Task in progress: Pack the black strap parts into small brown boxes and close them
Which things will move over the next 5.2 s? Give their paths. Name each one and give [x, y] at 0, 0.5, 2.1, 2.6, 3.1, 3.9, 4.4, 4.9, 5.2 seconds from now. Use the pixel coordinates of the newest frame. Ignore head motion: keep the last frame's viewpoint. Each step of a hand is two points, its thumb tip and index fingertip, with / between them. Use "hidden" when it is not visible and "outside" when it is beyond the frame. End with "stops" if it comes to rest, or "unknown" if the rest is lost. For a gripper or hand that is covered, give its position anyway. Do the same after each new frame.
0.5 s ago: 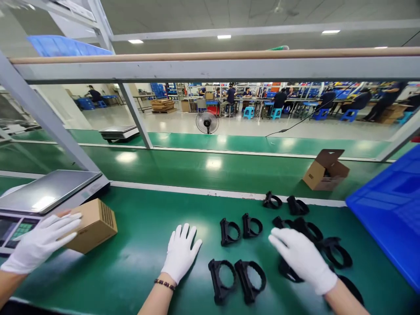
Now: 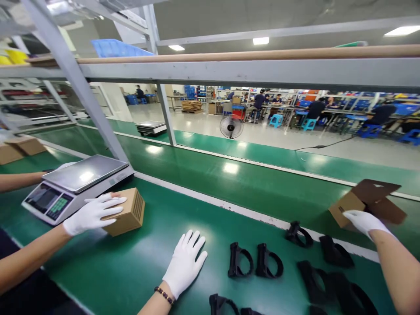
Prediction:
small brown cardboard box: [364, 208] [286, 193] [150, 299] [164, 292] outside [166, 296] [174, 288] [169, 273] [147, 214]
black strap loop part: [249, 312] [249, 312] [249, 312] [249, 312] [249, 312] [249, 312] [249, 312] outside [265, 314]
left hand: [202, 252]/[204, 239] [203, 252]/[204, 241] [145, 288]/[158, 249] [173, 280]/[156, 247] outside/[181, 283] [177, 292]/[167, 257] [176, 289]/[164, 254] [210, 280]/[213, 267] [170, 228]/[175, 216]
right hand: [345, 194]/[345, 203] [273, 197]/[276, 198] [196, 275]/[192, 257] [196, 267]/[210, 235] outside/[191, 272] [196, 309]/[179, 306] [187, 295]/[184, 277] outside outside

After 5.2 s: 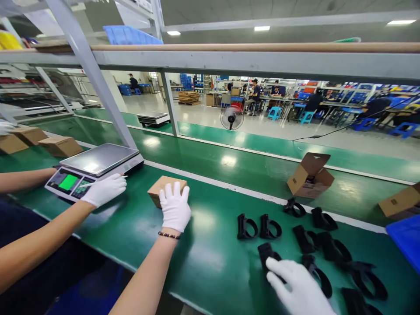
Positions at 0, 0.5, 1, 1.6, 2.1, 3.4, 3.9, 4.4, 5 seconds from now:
small brown cardboard box: [165, 192] [59, 154] stops
small brown cardboard box: [310, 179] [310, 179] [280, 165] [249, 169] [186, 228] [182, 238] [178, 253] [176, 250] [187, 241]
black strap loop part: [268, 257] [300, 164] [279, 166] [256, 168] [194, 231] [196, 240] hidden hidden hidden
left hand: [188, 201]/[191, 191] [218, 226]/[220, 216] [219, 224]/[220, 214] [219, 219]/[218, 209] [193, 235]/[179, 214] [179, 243]/[180, 220] [204, 257]/[197, 228] [200, 255]/[199, 227] [196, 242]/[185, 218]
right hand: [273, 268]/[269, 261] [296, 169]/[300, 168] [272, 177]/[275, 175] [255, 175]/[259, 176] [208, 236]/[202, 239] [223, 215]/[218, 203] [213, 249]/[213, 220] [218, 245]/[209, 235] [208, 252]/[200, 248]

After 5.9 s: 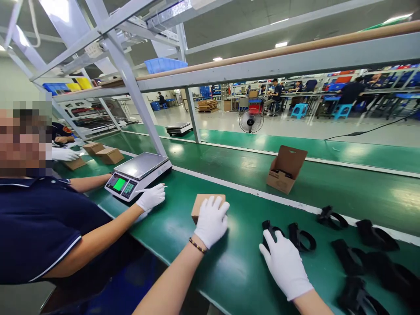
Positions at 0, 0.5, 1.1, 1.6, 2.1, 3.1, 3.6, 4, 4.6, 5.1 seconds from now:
small brown cardboard box: [207, 208] [116, 163] stops
small brown cardboard box: [285, 173] [285, 173] [283, 172] [251, 230] [237, 243] [239, 249] [237, 243] [238, 238] [236, 237] [234, 237]
black strap loop part: [272, 231] [259, 242] [262, 240] [247, 223] hidden hidden hidden hidden hidden hidden
left hand: [223, 216]/[227, 207] [257, 181]/[259, 168] [258, 182]/[254, 179] [239, 250]/[236, 253] [236, 234]/[225, 212] [254, 266]/[248, 234] [241, 242]/[248, 234] [243, 241]/[233, 214] [243, 241]/[234, 214] [224, 220]/[221, 204]
right hand: [265, 241]/[266, 232] [254, 259]/[256, 256] [258, 255]/[256, 245] [249, 243]/[248, 225] [245, 245]/[235, 237] [262, 257]/[256, 229] [264, 253]/[256, 242] [253, 253]/[250, 244] [255, 252]/[249, 245] [257, 249]/[254, 232]

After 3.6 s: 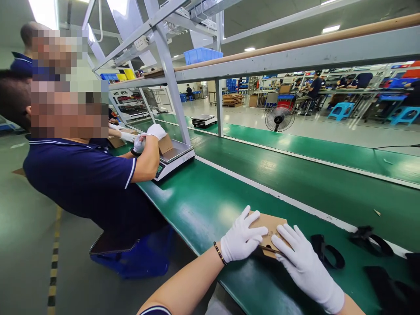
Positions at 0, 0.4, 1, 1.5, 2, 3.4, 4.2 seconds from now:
small brown cardboard box: [269, 234] [269, 232] [269, 232] [252, 228] [201, 193] [165, 145] [165, 145]
black strap loop part: [327, 251] [327, 251] [327, 251] [327, 251] [323, 245] [297, 241] hidden
left hand: [258, 238]/[266, 232] [259, 238]/[252, 210] [259, 238]/[253, 210] [243, 213]/[241, 198] [219, 196]/[224, 193] [269, 217]/[269, 208] [389, 213]/[379, 203]
right hand: [282, 254]/[274, 241] [270, 251]/[268, 242] [272, 250]/[266, 242] [275, 248]/[273, 232] [309, 243]/[313, 237] [292, 249]/[291, 236] [286, 247]/[289, 250]

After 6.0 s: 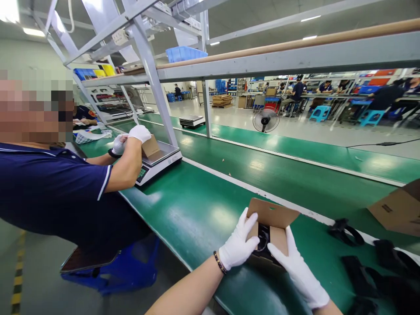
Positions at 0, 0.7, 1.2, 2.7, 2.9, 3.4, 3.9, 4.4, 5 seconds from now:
small brown cardboard box: [269, 232] [268, 244] [268, 240] [183, 180] stops
small brown cardboard box: [400, 212] [400, 212] [400, 212] [400, 212] [400, 212] [318, 167] [334, 204] [312, 273] [273, 245]
black strap loop part: [345, 233] [345, 233] [345, 233] [335, 226] [293, 223] [282, 237] [298, 241] [262, 237] [262, 242]
left hand: [256, 239]/[254, 217] [265, 264]/[264, 237] [255, 247]/[255, 223] [226, 196]/[229, 185] [261, 198]/[262, 187] [285, 182]/[282, 176] [264, 206]/[260, 208] [253, 260]/[241, 219] [254, 253]/[244, 220]
right hand: [275, 244]/[287, 223] [278, 264]/[272, 245] [274, 269]/[264, 260] [319, 227]/[327, 228] [287, 233]/[285, 230] [275, 245]/[277, 235] [295, 257]/[310, 244] [256, 251]/[253, 234] [257, 259]/[251, 242]

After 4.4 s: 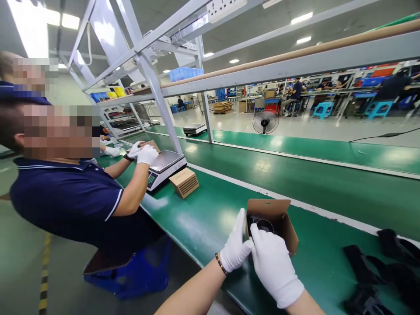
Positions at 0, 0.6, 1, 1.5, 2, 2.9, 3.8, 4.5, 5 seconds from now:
small brown cardboard box: [270, 226] [257, 221] [258, 217] [258, 217] [255, 220] [267, 239] [260, 229] [258, 230] [249, 217]
black strap loop part: [261, 227] [261, 232] [262, 234] [262, 236] [262, 238] hidden hidden hidden hidden
left hand: [252, 246]/[241, 213] [254, 242]/[245, 214] [254, 243]/[247, 215] [253, 242]/[247, 216] [242, 235]/[247, 216] [267, 269]/[270, 236] [259, 248]/[254, 217] [259, 248]/[254, 218] [251, 239]/[256, 229]
right hand: [256, 240]/[253, 225] [258, 247]/[252, 233] [257, 239]/[252, 239] [257, 231]/[254, 231] [298, 235]/[293, 220] [278, 267]/[273, 237] [270, 257]/[264, 248] [279, 245]/[277, 234] [273, 267]/[265, 250]

